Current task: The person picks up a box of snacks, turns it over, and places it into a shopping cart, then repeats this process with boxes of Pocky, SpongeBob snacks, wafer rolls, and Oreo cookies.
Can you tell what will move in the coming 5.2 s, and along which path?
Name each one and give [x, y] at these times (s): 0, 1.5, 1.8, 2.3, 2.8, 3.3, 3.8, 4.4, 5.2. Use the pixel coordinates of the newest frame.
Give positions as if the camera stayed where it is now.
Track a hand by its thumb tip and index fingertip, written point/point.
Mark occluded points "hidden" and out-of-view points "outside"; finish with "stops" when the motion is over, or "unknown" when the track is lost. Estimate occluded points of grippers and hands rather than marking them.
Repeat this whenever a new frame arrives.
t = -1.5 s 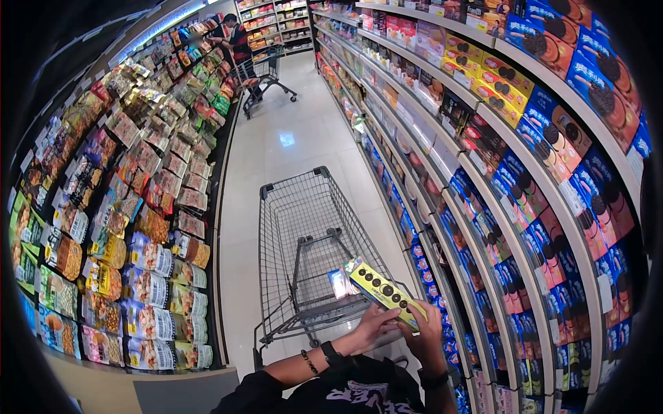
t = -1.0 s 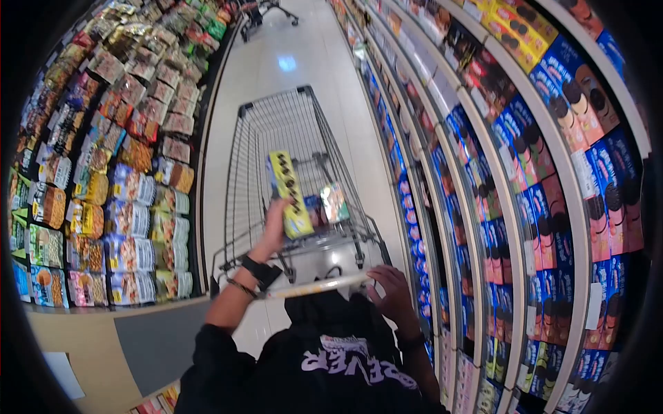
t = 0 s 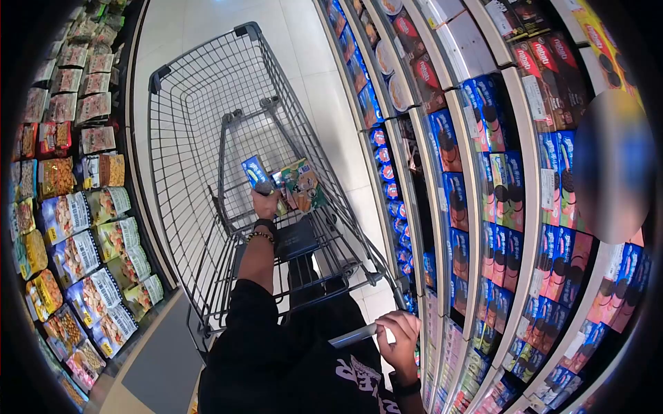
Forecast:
metal wire shopping cart: [247, 176] [299, 238] [292, 251] [292, 251] [292, 251] [262, 208] [251, 172] [251, 172] [249, 166]
slim blue and yellow-green Oreo box: [259, 176] [287, 134] stops
slim blue and brown Oreo box: hidden hidden [509, 361] [509, 361] [510, 350] [497, 383] outside [275, 218] [266, 132]
left hand: [279, 189]/[261, 187] [317, 253]/[319, 244] [360, 297]/[354, 276] [342, 305]/[359, 272] [341, 302]/[357, 269] [387, 314]/[399, 289] [432, 396]/[439, 376] [280, 202]/[276, 202] [280, 147]/[265, 147]
right hand: [382, 327]/[381, 323] [395, 360]/[398, 352] [420, 358]/[422, 352] [489, 338]/[495, 334] [491, 332]/[501, 329] [476, 364]/[481, 354] [440, 383]/[431, 372] [406, 354]/[404, 342] [408, 329]/[409, 327]

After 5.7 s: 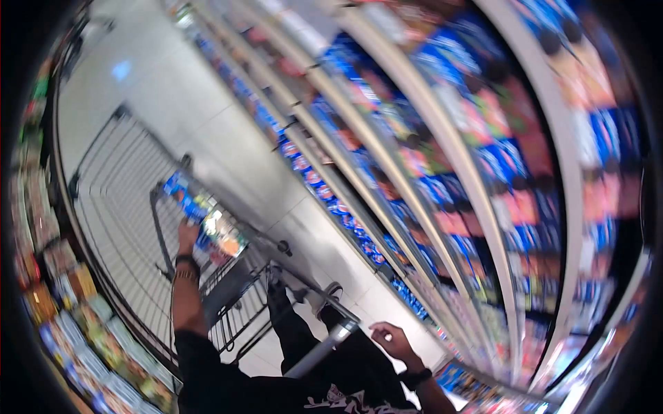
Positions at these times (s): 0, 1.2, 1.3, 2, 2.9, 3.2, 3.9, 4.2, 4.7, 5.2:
metal wire shopping cart: [171, 223] [180, 283] [165, 269] [144, 162] [141, 90] [147, 55] [158, 59] [160, 64] [154, 67] [155, 72]
left hand: [200, 221]/[190, 213] [272, 312]/[249, 311] [263, 305]/[242, 304] [212, 236]/[195, 223] [187, 148]/[183, 153] [193, 143]/[187, 138] [201, 147]/[203, 133] stops
right hand: [373, 336]/[372, 328] [391, 337]/[387, 327] [382, 351]/[380, 338] [327, 326]/[317, 305] [524, 202]/[521, 190] unknown

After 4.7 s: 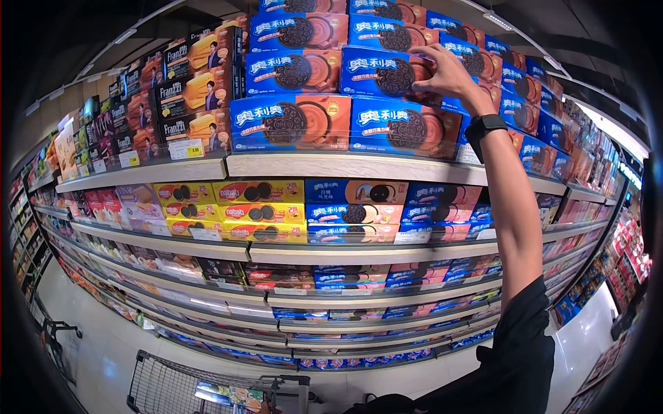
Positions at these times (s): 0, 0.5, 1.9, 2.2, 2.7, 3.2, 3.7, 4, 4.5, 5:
metal wire shopping cart: [205, 390] [206, 391] outside stops
large blue and brown Oreo box: [392, 75] [400, 79] [415, 325] [416, 323] [374, 341] [388, 338] [407, 328] [407, 332] [417, 327] [413, 349]
left hand: [276, 410]/[270, 404] [277, 409]/[268, 403] [406, 358]/[388, 339] [420, 365]/[395, 344] [372, 353]/[362, 340] [378, 357]/[367, 342] [407, 347]/[389, 334] [422, 348]/[406, 335] [423, 350]/[434, 343] [414, 370]/[385, 349]
right hand: [417, 85]/[413, 49] [444, 100]/[439, 72] [449, 324]/[448, 301] [431, 337]/[424, 323] [426, 330]/[414, 313] [431, 343]/[430, 318] [448, 328]/[442, 306] [452, 324]/[443, 305] [477, 327]/[436, 318] [456, 319]/[429, 321]

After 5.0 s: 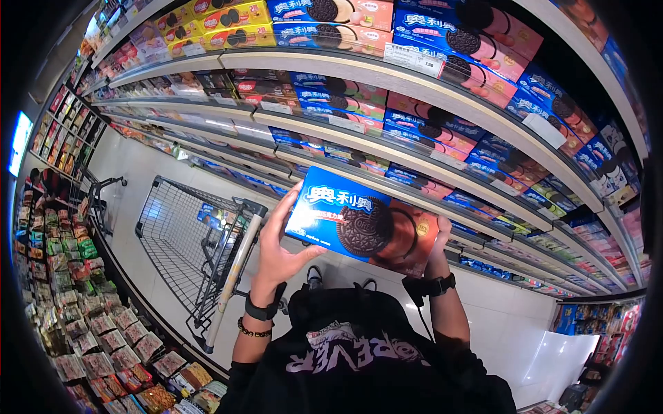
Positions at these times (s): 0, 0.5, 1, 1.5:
metal wire shopping cart: [197, 243] [197, 243] [197, 243] [188, 229]
large blue and brown Oreo box: [363, 223] [296, 248] [166, 238] [199, 237]
left hand: [327, 247]/[297, 193] [257, 263]/[247, 236] [166, 250]/[170, 252] [206, 240]/[207, 243]
right hand: [441, 217]/[411, 198] [360, 205]/[321, 212] [264, 209]/[262, 221] [270, 213]/[272, 229]

